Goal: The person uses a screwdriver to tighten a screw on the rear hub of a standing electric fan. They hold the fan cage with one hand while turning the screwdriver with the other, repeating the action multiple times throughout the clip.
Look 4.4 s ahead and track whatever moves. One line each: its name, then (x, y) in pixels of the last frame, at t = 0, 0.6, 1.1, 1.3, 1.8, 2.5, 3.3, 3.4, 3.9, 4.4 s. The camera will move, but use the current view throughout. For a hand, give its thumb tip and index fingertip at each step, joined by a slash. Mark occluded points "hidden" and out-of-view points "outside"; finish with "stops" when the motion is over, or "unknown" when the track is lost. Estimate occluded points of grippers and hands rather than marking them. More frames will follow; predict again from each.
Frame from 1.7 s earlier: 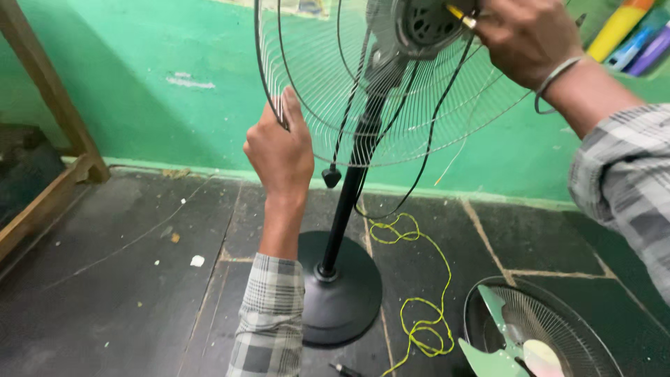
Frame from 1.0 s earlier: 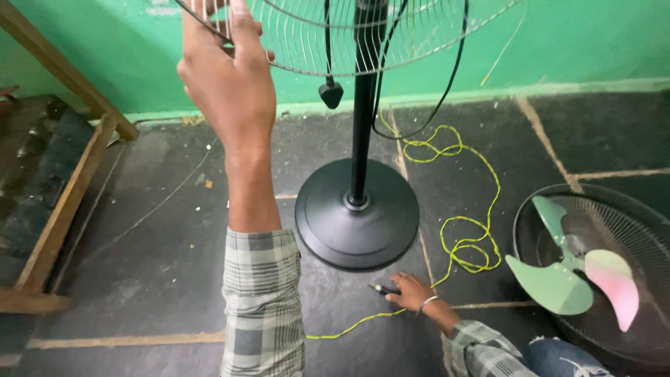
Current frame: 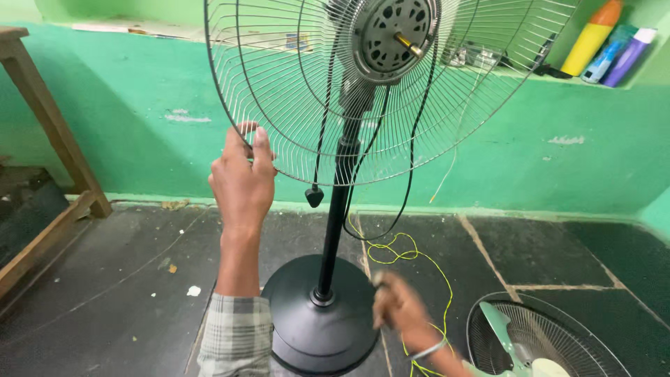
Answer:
small black-handled screwdriver: (378, 285) (431, 62) (429, 66) (425, 60) (423, 59) (424, 60) (433, 51) (433, 52) (426, 51) (422, 47)
left hand: (260, 134)/(254, 133) (259, 130)/(265, 141) (259, 130)/(265, 144) (257, 130)/(264, 144) (257, 132)/(264, 148) (258, 132)/(265, 149) (260, 133)/(264, 143) (259, 133)/(264, 146) (257, 134)/(261, 143) (255, 131)/(257, 144)
right hand: (381, 297)/(376, 283) (437, 66)/(438, 59) (437, 66)/(443, 63) (441, 62)/(443, 66) (443, 61)/(444, 67) (442, 49)/(438, 72) (438, 60)/(465, 64) (440, 58)/(468, 65) (443, 53)/(471, 66) (437, 56)/(471, 62)

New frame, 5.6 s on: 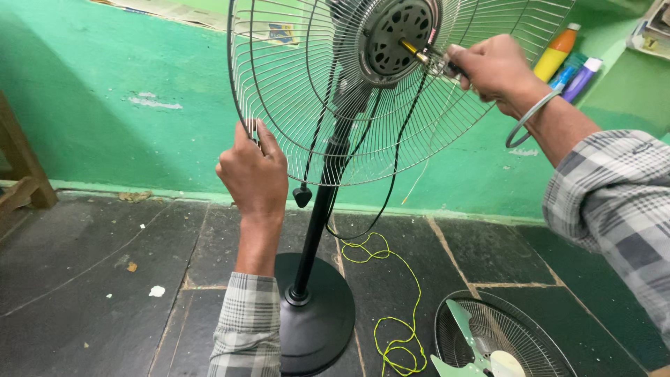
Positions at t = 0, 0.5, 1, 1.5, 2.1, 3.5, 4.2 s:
small black-handled screwdriver: (448, 63) (445, 58) (449, 61) (449, 58) (397, 227) hidden hidden
left hand: (260, 122)/(263, 140) (260, 120)/(262, 138) (259, 122)/(264, 141) (258, 120)/(260, 138) (259, 121)/(259, 135) (256, 113)/(238, 102) (272, 113)/(235, 92)
right hand: (448, 52)/(455, 76) (444, 59)/(467, 69) (440, 70)/(466, 68) (440, 71)/(466, 62) (391, 223)/(401, 224) (409, 146)/(424, 125) (430, 49)/(440, 52)

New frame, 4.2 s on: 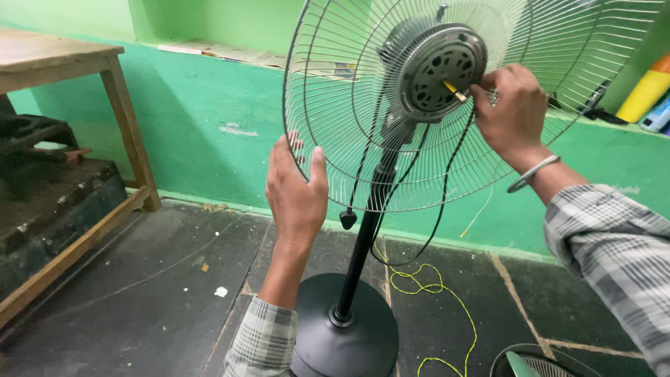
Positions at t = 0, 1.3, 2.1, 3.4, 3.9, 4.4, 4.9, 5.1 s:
left hand: (317, 150)/(289, 133) (307, 149)/(291, 133) stops
right hand: (474, 90)/(484, 92) (476, 89)/(487, 88) (473, 90)/(481, 93) (474, 86)/(476, 101) (473, 80)/(471, 106) (487, 84)/(487, 95) (472, 89)/(483, 94) (481, 95)/(484, 90)

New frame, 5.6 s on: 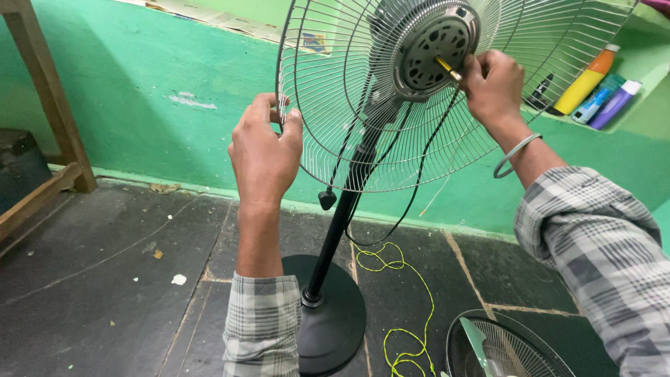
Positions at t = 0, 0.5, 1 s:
right hand: (469, 56)/(469, 73) (461, 62)/(478, 61) (463, 65)/(472, 79)

